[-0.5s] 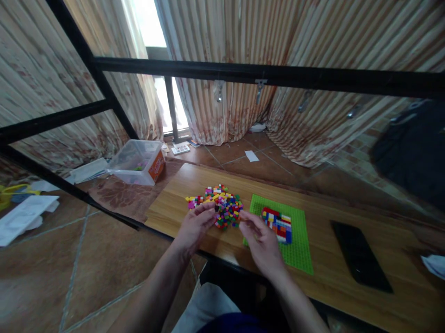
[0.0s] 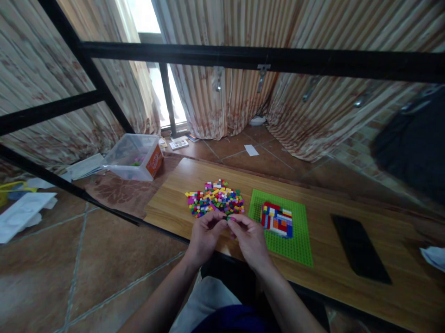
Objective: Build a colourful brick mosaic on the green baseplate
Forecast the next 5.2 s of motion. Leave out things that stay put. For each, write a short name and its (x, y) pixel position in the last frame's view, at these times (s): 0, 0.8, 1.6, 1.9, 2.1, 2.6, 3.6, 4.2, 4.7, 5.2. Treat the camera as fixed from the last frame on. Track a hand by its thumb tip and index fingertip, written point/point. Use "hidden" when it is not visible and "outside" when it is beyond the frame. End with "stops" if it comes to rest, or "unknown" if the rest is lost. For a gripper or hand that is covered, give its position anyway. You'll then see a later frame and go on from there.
small green brick: (227, 217) (234, 216) (265, 228) (280, 214) (282, 214) (280, 213) hidden hidden hidden hidden
left hand: (229, 223)/(227, 219) (223, 225)/(221, 220) (251, 231)/(251, 226) (216, 208)/(214, 205) (196, 200)/(195, 196) (199, 192)/(197, 187) (203, 195)/(202, 190) (200, 194)/(203, 192) stops
right hand: (229, 220)/(226, 220) (235, 222)/(230, 211) (268, 230)/(263, 230) (286, 214)/(280, 214) (285, 214)/(277, 215) (282, 213)/(279, 214) (278, 208)/(277, 205) (265, 211)/(262, 205) (217, 211)/(216, 212) (248, 218)/(245, 214)

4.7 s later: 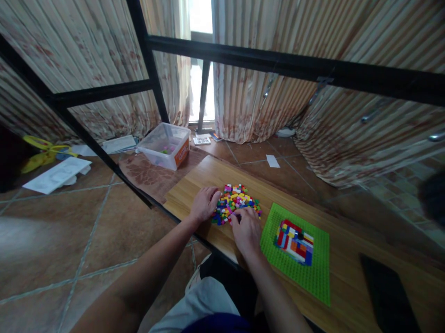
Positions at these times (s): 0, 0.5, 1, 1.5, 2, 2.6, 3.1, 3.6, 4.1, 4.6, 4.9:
lilac brick: hidden (265, 238) (298, 242) (324, 248) (313, 244) (316, 235) (308, 233) (309, 231) (307, 231) (308, 236) (308, 236)
right hand: (234, 214)/(233, 215) (268, 231)/(265, 226) (301, 245)/(299, 236) (323, 250)/(319, 246) (313, 245)/(310, 242) (318, 235)/(313, 232) (309, 233)/(306, 231) (308, 232)/(303, 229) (306, 231)/(302, 229) (326, 235)/(324, 229) (257, 233)/(252, 228)

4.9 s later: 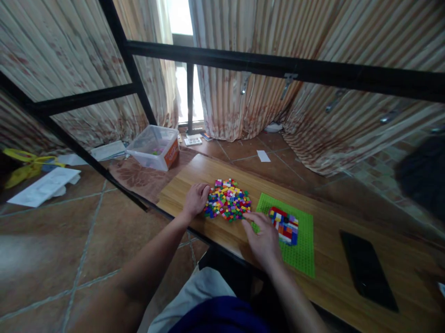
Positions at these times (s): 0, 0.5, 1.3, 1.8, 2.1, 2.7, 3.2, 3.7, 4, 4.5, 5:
right hand: (244, 220)/(241, 217) (221, 214)/(223, 210) (238, 207)/(239, 204) (243, 207)/(243, 206) (242, 205)/(242, 204) (240, 207)/(239, 205) (239, 206)/(239, 203) (241, 205)/(240, 203) (239, 202)/(236, 201) (234, 203)/(231, 196) (236, 201)/(234, 197)

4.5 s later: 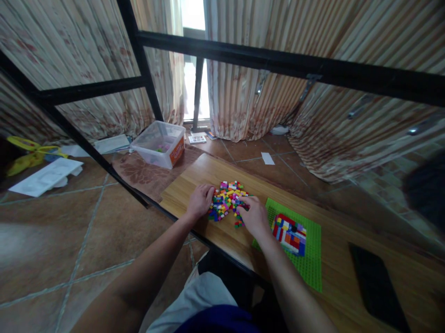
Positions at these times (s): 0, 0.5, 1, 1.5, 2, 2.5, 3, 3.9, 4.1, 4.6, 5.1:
small pale pink brick: hidden hidden (236, 199) (239, 209) (246, 207) (242, 203) (247, 207) (307, 227) (306, 226) (307, 227) (311, 226)
right hand: (239, 206)/(237, 199) (242, 204)/(239, 201) (237, 200)/(236, 202) (241, 205)/(239, 203) (245, 206)/(242, 204) (244, 203)/(237, 203) (249, 206)/(244, 204) (313, 228)/(306, 225) (309, 228)/(304, 226) (311, 228)/(304, 225) (315, 226)/(306, 224)

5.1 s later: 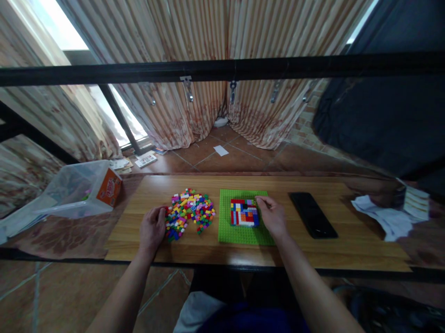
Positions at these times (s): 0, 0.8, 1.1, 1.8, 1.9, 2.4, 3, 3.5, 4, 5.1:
lime green brick: hidden hidden hidden hidden hidden hidden (208, 217) (263, 202) (255, 203) (256, 203)
right hand: (258, 198)/(254, 199) (251, 198)/(249, 200) (251, 199)/(250, 200) (206, 220)/(202, 221) (204, 221)/(202, 222) (199, 223)/(199, 219) (207, 217)/(207, 214) (262, 203)/(263, 199) (255, 204)/(254, 200) (257, 204)/(255, 199)

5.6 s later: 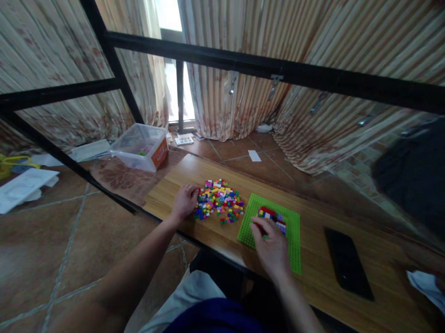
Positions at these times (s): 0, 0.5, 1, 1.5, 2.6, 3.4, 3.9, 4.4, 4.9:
magenta brick: hidden hidden (208, 205) (223, 205) (228, 221) (226, 217) (229, 220) (232, 221) (230, 218)
right hand: (253, 225)/(249, 221) (222, 221)/(219, 223) (207, 208)/(207, 202) (217, 206)/(219, 200) (227, 212)/(226, 212) (227, 217)/(227, 212) (228, 220)/(229, 214) (231, 217)/(229, 217) (232, 208)/(227, 210)

